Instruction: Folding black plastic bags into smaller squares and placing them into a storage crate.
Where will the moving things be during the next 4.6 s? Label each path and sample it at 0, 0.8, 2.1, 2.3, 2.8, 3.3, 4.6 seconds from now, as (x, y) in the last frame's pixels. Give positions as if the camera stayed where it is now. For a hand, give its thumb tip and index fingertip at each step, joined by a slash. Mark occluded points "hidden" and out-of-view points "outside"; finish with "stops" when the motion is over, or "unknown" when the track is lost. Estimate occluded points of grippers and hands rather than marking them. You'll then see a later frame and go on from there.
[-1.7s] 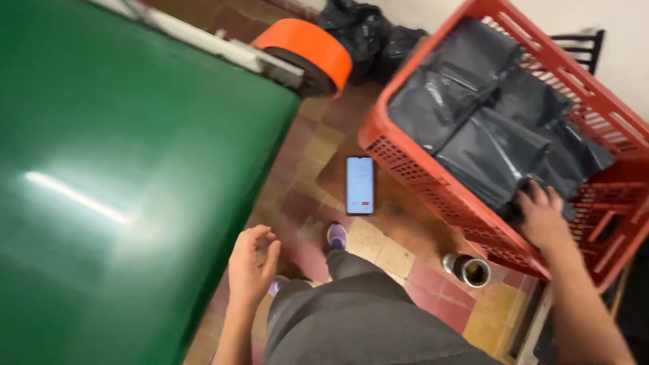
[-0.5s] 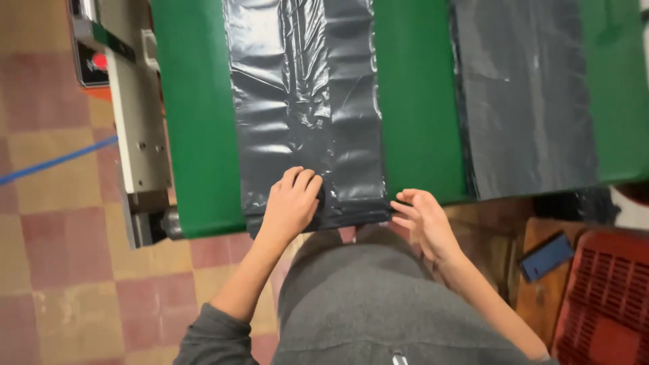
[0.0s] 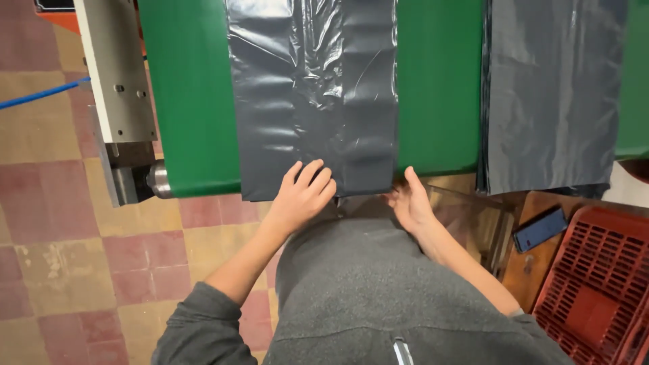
glossy black plastic bag: (314, 96) (369, 97) outside (317, 15) (337, 23) (378, 60) (393, 46)
matte black plastic bag: (553, 91) (553, 91) (553, 91) (553, 91) (553, 91) (553, 91) (527, 41)
left hand: (327, 191)/(328, 185) (286, 226)/(292, 210) outside (205, 3)/(262, 9) (279, 97)/(276, 83) (333, 40)/(333, 62) outside
right hand: (409, 168)/(391, 173) (407, 205)/(405, 187) outside (387, 28)/(382, 10) (381, 66)/(377, 48) (379, 97)/(369, 86) outside

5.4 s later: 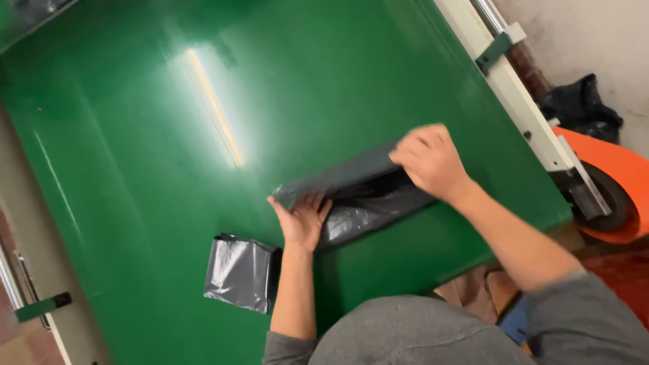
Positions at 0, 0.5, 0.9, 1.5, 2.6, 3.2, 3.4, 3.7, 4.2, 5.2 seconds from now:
glossy black plastic bag: (241, 273) (241, 273) (241, 273) (241, 273) (271, 308) hidden hidden hidden hidden hidden
matte black plastic bag: (360, 195) (362, 195) (403, 187) (424, 189) (280, 301) outside outside outside outside hidden
left hand: (271, 197)/(307, 179) (338, 253)/(329, 243) (373, 187)/(370, 205) (382, 219)/(368, 215) (269, 277)/(262, 270) outside outside outside outside outside/(236, 364)
right hand: (401, 158)/(393, 155) (410, 221)/(401, 208) (406, 237)/(397, 224) (423, 208)/(430, 192) (290, 338)/(293, 306) outside outside outside outside outside/(259, 364)

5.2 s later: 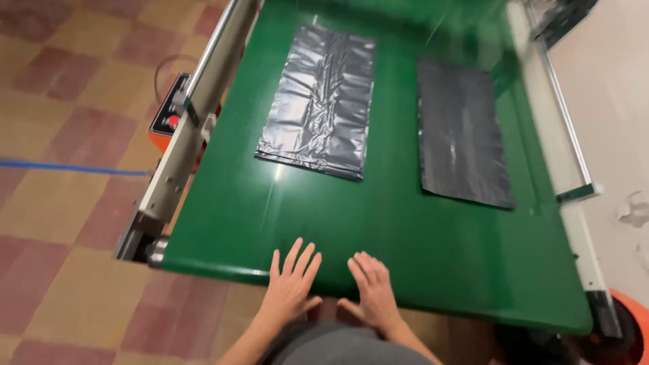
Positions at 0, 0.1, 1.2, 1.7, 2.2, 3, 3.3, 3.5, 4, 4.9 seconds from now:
glossy black plastic bag: (320, 99) (320, 99) (352, 151) (346, 152) (326, 167) (325, 185) (336, 195) (343, 212) (357, 212) (349, 211)
matte black plastic bag: (461, 132) (461, 132) (461, 132) (461, 132) (461, 132) (461, 132) (461, 132) (461, 132) (461, 132) (552, 195)
left hand: (320, 303)/(318, 255) (313, 305)/(314, 258) (294, 130)/(292, 127) (299, 128)/(291, 119) (259, 148)/(289, 166) (299, 216)/(295, 181) (284, 227)/(283, 223) (311, 204)/(308, 218) (353, 208)/(343, 195) (449, 190)/(444, 191)
right hand: (340, 301)/(351, 261) (338, 300)/(348, 259) (382, 157)/(385, 154) (359, 145)/(364, 134) (357, 195)/(358, 191) (322, 192)/(343, 170) (305, 233)/(306, 206) (325, 248)/(317, 236) (385, 268)/(385, 258) (543, 219)/(545, 213)

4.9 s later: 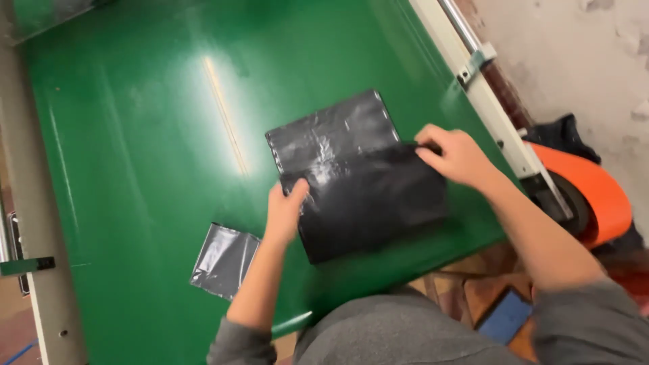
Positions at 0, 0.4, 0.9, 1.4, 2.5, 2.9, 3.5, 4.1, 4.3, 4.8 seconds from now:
glossy black plastic bag: (225, 261) (225, 261) (225, 261) (225, 261) (225, 261) (225, 261) (240, 267) (271, 339) outside hidden
matte black plastic bag: (357, 182) (349, 180) (354, 187) (352, 197) (394, 195) (377, 187) (283, 222) (284, 297) (366, 333) outside
left hand: (305, 183)/(306, 182) (281, 138)/(273, 144) (297, 172)/(313, 165) (299, 219)/(282, 203) (362, 183)/(347, 182) (315, 234)/(305, 230) (221, 249)/(206, 244) (270, 315)/(268, 302) outside outside
right hand: (418, 154)/(420, 143) (360, 114)/(358, 94) (357, 131)/(356, 123) (399, 207)/(389, 200) (409, 210)/(399, 210) (359, 221)/(362, 199) (256, 261)/(263, 240) (292, 332)/(293, 304) outside outside

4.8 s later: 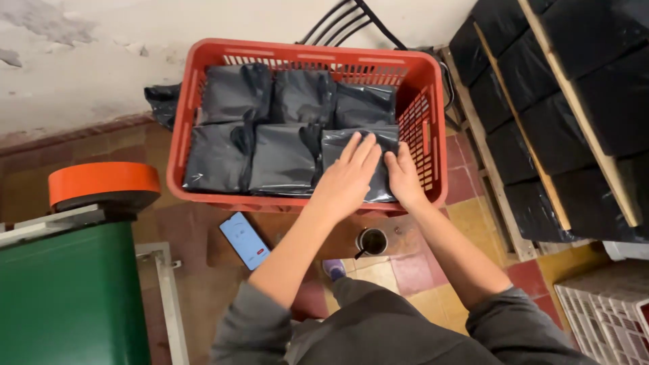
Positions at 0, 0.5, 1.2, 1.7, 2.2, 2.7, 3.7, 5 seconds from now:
left hand: (361, 189)/(376, 148) (379, 165)/(383, 148) outside outside outside outside outside outside
right hand: (390, 151)/(389, 144) (382, 164)/(401, 161) outside outside outside outside outside (119, 353)/(119, 357)

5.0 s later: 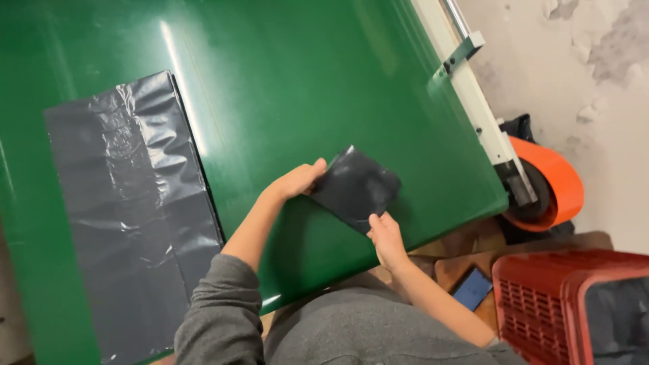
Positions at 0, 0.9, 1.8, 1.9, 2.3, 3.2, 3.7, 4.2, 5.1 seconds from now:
glossy black plastic bag: (137, 218) (159, 212) (202, 203) (209, 184) (213, 185) (195, 212) (222, 228) (245, 219) (363, 176)
matte black plastic bag: (355, 189) (372, 177) (372, 177) (372, 177) (372, 177) (372, 177) (372, 177) (372, 177) hidden
left hand: (327, 166)/(325, 191) (221, 350)/(180, 319) (76, 229)/(77, 221) (83, 176)/(83, 169) (106, 149)/(103, 151) (94, 254)/(88, 231) (178, 253)/(183, 260) (187, 220)/(173, 214) (351, 166)/(335, 156)
right hand: (371, 218)/(367, 217) (238, 342)/(204, 318) (231, 180)/(233, 173) (212, 140)/(217, 134) (194, 126)/(190, 108) (208, 239)/(192, 236) (205, 279)/(195, 272) (239, 248)/(237, 238) (381, 185)/(405, 172)

